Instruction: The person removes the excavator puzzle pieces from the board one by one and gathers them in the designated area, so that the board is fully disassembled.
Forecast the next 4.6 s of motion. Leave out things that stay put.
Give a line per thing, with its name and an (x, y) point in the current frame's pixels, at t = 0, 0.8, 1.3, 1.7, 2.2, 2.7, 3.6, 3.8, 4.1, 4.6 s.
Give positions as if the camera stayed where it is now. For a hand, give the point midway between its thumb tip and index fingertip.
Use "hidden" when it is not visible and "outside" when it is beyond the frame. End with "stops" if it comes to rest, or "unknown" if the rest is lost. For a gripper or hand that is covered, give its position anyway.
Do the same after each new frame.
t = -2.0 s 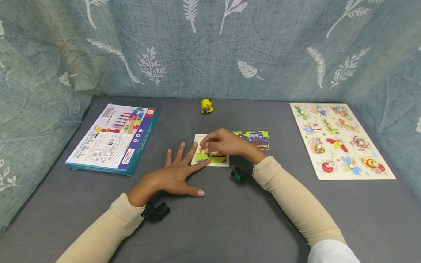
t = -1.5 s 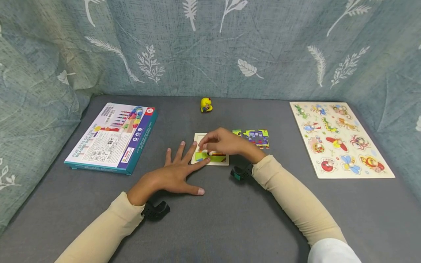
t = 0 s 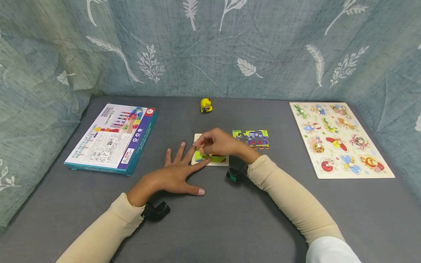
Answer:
green and blue corner puzzle piece: (201, 156) (203, 152) (207, 153) (212, 153) (222, 153) (230, 152) (237, 154) stops
right hand: (192, 149) (195, 144) (198, 145) (204, 145) (212, 146) (219, 146) (227, 148) stops

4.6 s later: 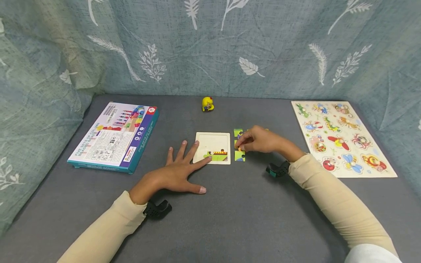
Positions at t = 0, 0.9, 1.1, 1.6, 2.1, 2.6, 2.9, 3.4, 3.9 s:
left hand: (201, 171) (208, 165) (211, 168) (213, 170) unknown
right hand: (230, 148) (218, 142) (213, 142) (209, 141) (205, 144) (204, 143) (203, 143) (200, 148) (203, 150)

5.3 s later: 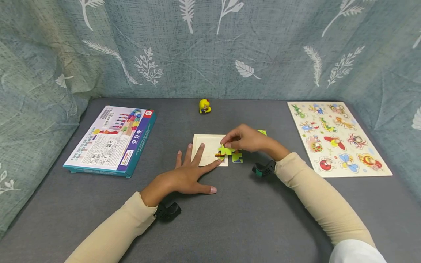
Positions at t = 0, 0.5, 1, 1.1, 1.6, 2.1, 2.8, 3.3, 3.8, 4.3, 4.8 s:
lime green edge puzzle piece: (225, 150) (236, 150) (242, 152) (244, 152) (251, 153) (252, 155) (252, 158) stops
right hand: (216, 144) (224, 144) (230, 146) (232, 147) (239, 148) (239, 150) (241, 153) (242, 149) (234, 146) (223, 143) (214, 146)

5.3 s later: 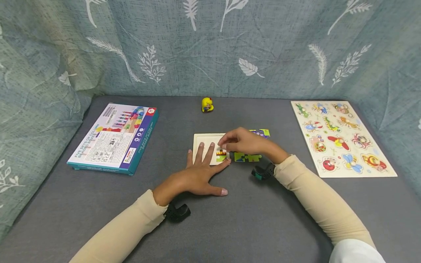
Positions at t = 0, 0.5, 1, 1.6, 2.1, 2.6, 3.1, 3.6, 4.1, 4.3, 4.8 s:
green and orange corner puzzle piece: (221, 156) (221, 156) (221, 156) (221, 156) (221, 156) (223, 155) (224, 153) (233, 153) (242, 152) (246, 152) (259, 154)
right hand: (213, 146) (212, 147) (212, 147) (212, 146) (212, 150) (213, 151) (215, 148) (223, 148) (231, 145) (236, 145) (248, 148)

